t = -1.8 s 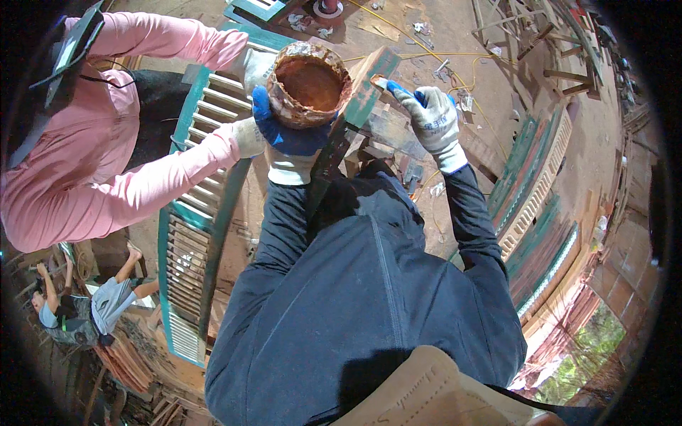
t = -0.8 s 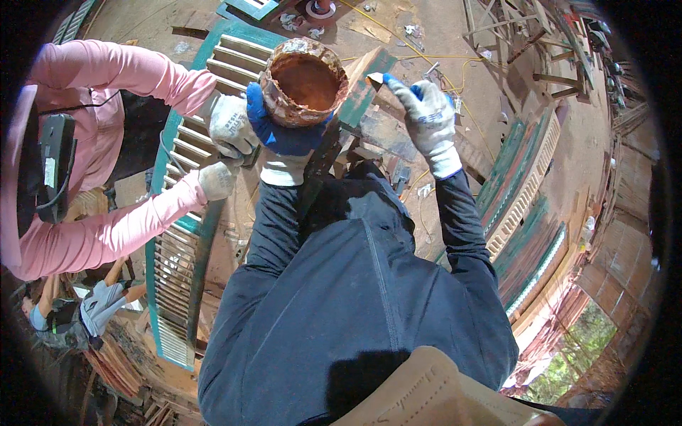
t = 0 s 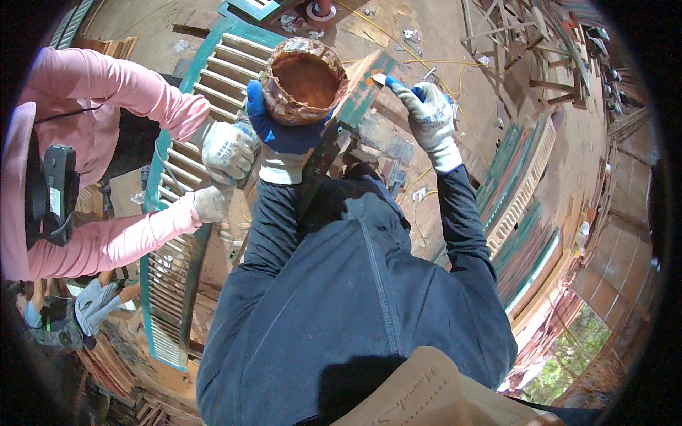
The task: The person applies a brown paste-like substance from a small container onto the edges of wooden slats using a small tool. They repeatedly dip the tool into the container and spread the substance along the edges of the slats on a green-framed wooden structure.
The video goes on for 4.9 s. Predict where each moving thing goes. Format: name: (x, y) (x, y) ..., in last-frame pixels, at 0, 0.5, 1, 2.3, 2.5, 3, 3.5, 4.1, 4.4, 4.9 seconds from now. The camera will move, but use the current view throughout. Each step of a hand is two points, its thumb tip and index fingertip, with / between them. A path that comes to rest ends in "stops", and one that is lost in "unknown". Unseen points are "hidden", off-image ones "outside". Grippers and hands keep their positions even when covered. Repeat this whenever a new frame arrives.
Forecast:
flat metal putty knife: (390, 83) (392, 71) (404, 78) (402, 83) (402, 69) (405, 77) (411, 68) (405, 75) (387, 80) (389, 86)
left hand: (245, 88)/(283, 58) (249, 92)/(282, 63) (248, 93)/(283, 62) (251, 89)/(287, 58) (251, 89)/(285, 58) (246, 98)/(284, 63) (243, 103)/(279, 67) (248, 91)/(283, 58) unknown
right hand: (410, 99)/(392, 83) (410, 90)/(395, 76) (421, 92)/(403, 74) (417, 97)/(407, 88) (418, 87)/(406, 78) (423, 90)/(406, 77) (430, 87)/(414, 74) (424, 89)/(406, 73) (406, 96)/(390, 85) (410, 100)/(397, 92)

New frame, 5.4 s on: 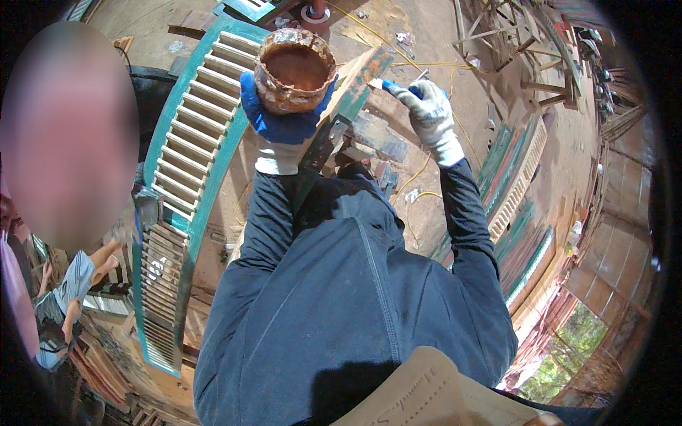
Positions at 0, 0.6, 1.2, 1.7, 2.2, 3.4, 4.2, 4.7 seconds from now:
small round container of brown paste: (295, 71) (293, 71) (289, 72) (290, 70) (287, 71) (333, 271) (350, 320) (276, 345)
flat metal putty knife: (387, 85) (397, 71) (390, 65) (401, 72) (384, 80) hidden hidden hidden
left hand: (242, 82)/(274, 51) (241, 79)/(275, 50) (237, 80)/(272, 48) (232, 82)/(273, 47) (234, 82)/(278, 49) (310, 292)/(310, 265) (334, 325)/(325, 318) (267, 358)/(254, 343)
right hand: (406, 98)/(389, 85) (414, 85)/(400, 73) (412, 81)/(392, 68) (424, 87)/(405, 70) (394, 86)/(384, 79) (299, 73)/(304, 65) (277, 102)/(278, 88) (278, 111)/(277, 95)

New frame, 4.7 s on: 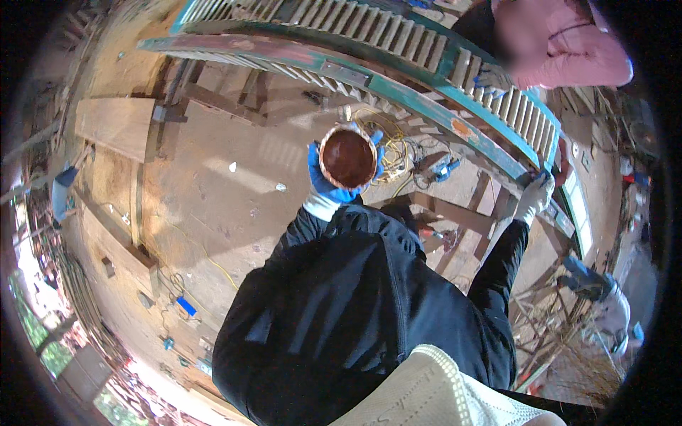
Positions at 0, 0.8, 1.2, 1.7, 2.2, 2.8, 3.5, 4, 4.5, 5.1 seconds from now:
small round container of brown paste: (348, 158) (380, 132) (385, 127) (380, 127) (382, 129) (382, 122) (473, 127) (499, 157) (477, 156) (478, 171)
flat metal putty knife: hidden (425, 108) (407, 128) (397, 109) (387, 116) (389, 113) (499, 118) (523, 148) (500, 144) (499, 163)
bare wood louvered shutter with green edges: (396, 100) (396, 100) (396, 100) (396, 100) (396, 100) (396, 100) (363, 82) (326, 109) (310, 123) (320, 113)
left hand: (311, 141)/(353, 126) (333, 123)/(381, 108) (337, 120)/(382, 105) (336, 120)/(377, 104) (335, 121)/(381, 105) (334, 116)/(375, 100) (394, 71)/(365, 89) (352, 137)/(357, 139) (339, 177)/(341, 171) (341, 163)/(342, 162)
right hand: (543, 173)/(547, 172) (443, 120)/(441, 104) (423, 138)/(428, 121) (405, 135)/(408, 125) (391, 167)/(398, 139) (385, 159)/(387, 148) (479, 172)/(494, 156) (502, 187)/(517, 181) (486, 189)/(500, 182) (483, 203)/(496, 195)

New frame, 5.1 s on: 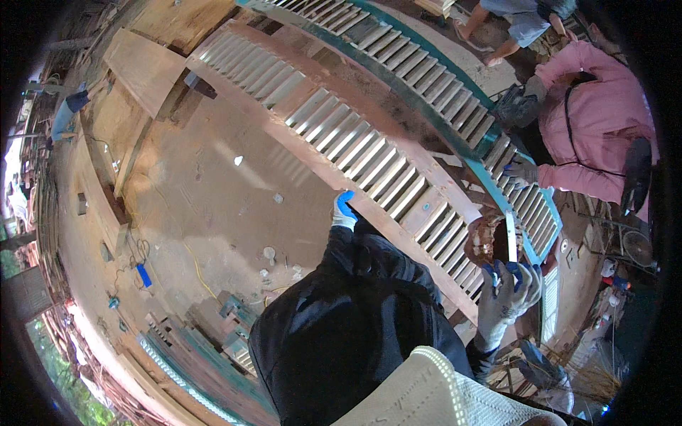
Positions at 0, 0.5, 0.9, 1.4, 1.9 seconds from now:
small round container of brown paste: (490, 241) (460, 240) (367, 226) (312, 228) (324, 246)
flat metal putty knife: (511, 239) (470, 240) (377, 226) (308, 225) (322, 243)
bare wood louvered shutter with green edges: (343, 136) (356, 157) (365, 156) (354, 139) (347, 124)
left hand: (347, 193)/(348, 192) (336, 184)/(340, 186) (336, 199)/(373, 205) (283, 227)/(311, 212) (288, 255)/(308, 231)
right hand: (486, 272)/(501, 267) (450, 273)/(459, 270) (372, 253)/(377, 248) (415, 153)/(422, 138) (420, 145)/(422, 144)

